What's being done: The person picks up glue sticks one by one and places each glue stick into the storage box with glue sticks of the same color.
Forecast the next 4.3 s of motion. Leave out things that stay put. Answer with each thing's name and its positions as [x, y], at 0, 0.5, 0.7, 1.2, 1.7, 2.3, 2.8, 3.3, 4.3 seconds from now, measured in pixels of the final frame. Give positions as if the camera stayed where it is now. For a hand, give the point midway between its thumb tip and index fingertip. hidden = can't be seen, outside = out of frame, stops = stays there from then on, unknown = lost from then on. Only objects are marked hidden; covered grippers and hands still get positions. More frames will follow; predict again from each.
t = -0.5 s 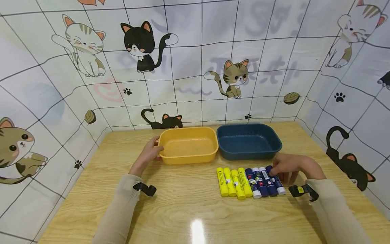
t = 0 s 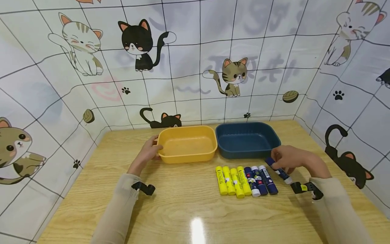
dark blue glue stick: [278, 171] [271, 155] [269, 150] [265, 137] [261, 130] [260, 129] [262, 133] [263, 137] [264, 142]
right hand: [275, 166] [269, 152] [268, 147] [266, 132] [262, 127] [258, 122] [261, 126] [260, 130] [263, 137]

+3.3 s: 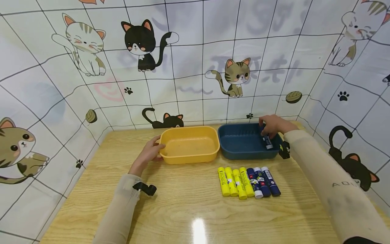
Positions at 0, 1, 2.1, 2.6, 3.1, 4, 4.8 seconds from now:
right hand: [263, 131] [266, 138] [263, 131] [260, 136] [262, 159] [264, 174] [267, 176]

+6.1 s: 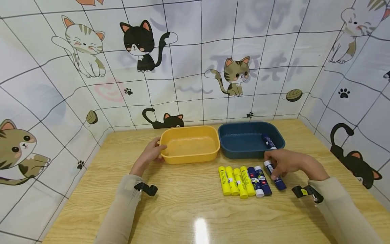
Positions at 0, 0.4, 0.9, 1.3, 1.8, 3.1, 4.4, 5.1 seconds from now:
dark blue glue stick: [275, 176] [273, 174] [272, 169] [270, 166] [267, 159] [258, 128] [263, 138] [262, 141]
right hand: [271, 172] [269, 172] [268, 166] [267, 161] [264, 155] [257, 124] [261, 133] [261, 137]

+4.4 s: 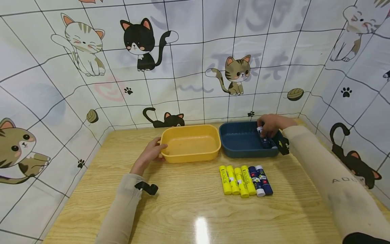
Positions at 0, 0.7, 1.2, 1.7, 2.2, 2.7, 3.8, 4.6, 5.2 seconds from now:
right hand: [262, 132] [262, 136] [260, 133] [257, 134] [258, 144] [261, 159] [261, 173] stops

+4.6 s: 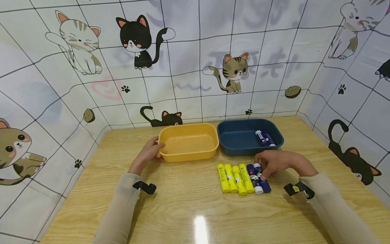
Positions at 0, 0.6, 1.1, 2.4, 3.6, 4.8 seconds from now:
dark blue glue stick: [262, 178] [263, 176] [261, 172] [260, 167] [258, 159] [256, 135]
right hand: [259, 172] [260, 172] [260, 169] [257, 164] [256, 155] [255, 132]

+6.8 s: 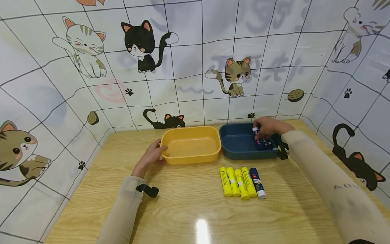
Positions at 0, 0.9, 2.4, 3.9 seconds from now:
right hand: [257, 133] [257, 137] [257, 133] [255, 168]

